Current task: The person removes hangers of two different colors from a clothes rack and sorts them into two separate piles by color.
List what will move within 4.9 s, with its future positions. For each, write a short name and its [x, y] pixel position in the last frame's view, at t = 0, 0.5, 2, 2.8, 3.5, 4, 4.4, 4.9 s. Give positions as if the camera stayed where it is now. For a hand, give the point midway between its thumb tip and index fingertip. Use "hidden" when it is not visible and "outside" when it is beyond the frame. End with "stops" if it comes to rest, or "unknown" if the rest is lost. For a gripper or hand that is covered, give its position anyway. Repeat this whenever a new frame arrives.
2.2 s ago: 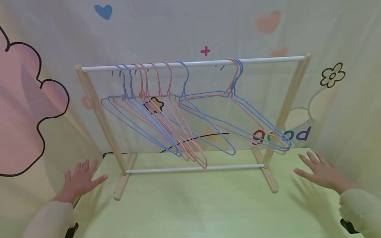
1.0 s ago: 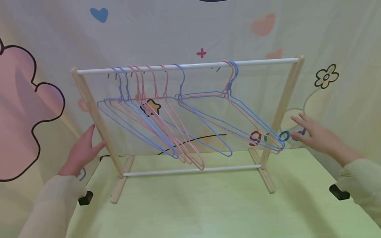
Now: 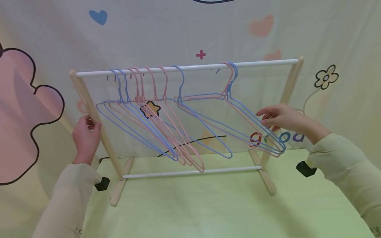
blue wire hanger: [233, 115] [236, 109] [281, 177] [266, 203] [269, 217] stops
right hand: [256, 120] [260, 120] [306, 178] [296, 205] [301, 213] [295, 208] [287, 186] [271, 141]

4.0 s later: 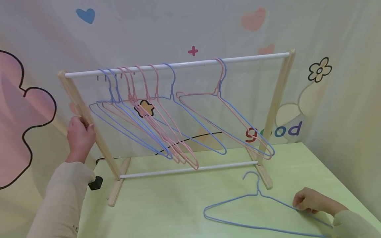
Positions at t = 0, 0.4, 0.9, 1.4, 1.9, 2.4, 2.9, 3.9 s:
blue wire hanger: [223, 114] [223, 114] [223, 114] [223, 114] [224, 109] [248, 106] [274, 130] [259, 193]
right hand: [291, 202] [282, 180] [265, 136] [247, 124] [248, 123] [273, 121] [300, 142] [292, 196]

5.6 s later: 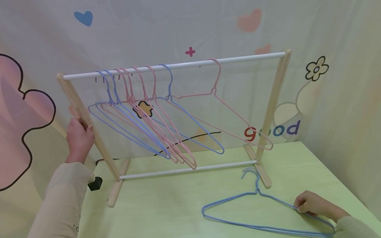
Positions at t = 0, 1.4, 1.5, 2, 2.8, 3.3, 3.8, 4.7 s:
pink wire hanger: [218, 113] [218, 113] [218, 113] [217, 114] [219, 109] [246, 127] [246, 151] [199, 187]
right hand: [292, 205] [263, 132] [258, 128] [240, 118] [243, 115] [273, 127] [272, 150] [225, 179]

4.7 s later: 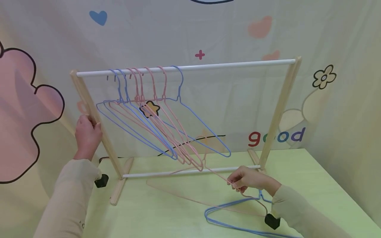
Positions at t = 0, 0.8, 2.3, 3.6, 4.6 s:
pink wire hanger: [204, 189] [167, 216] [151, 223] stops
right hand: [229, 183] [196, 207] [184, 208] [210, 123] [212, 127]

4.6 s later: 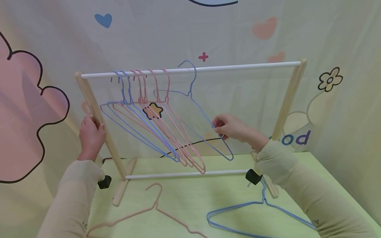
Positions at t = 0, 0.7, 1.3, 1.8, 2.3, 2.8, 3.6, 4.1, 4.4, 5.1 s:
blue wire hanger: [192, 117] [227, 114] [257, 142] [264, 173] [270, 196] [272, 207] [274, 209] [267, 214] [267, 216] [272, 217]
right hand: [215, 129] [258, 126] [291, 155] [298, 180] [302, 203] [305, 214] [305, 211] [297, 212] [298, 214] [299, 210]

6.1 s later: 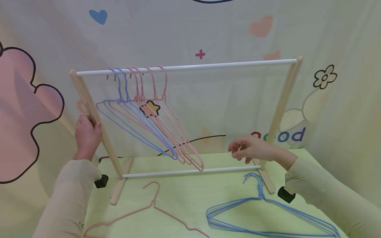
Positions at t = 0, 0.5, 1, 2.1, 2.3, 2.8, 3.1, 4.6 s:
pink wire hanger: [171, 125] [171, 125] [170, 126] [181, 110] [187, 109] [198, 113] [204, 118] [188, 129]
right hand: [230, 152] [202, 134] [184, 132] [199, 124] [207, 123] [223, 127] [229, 131] [208, 140]

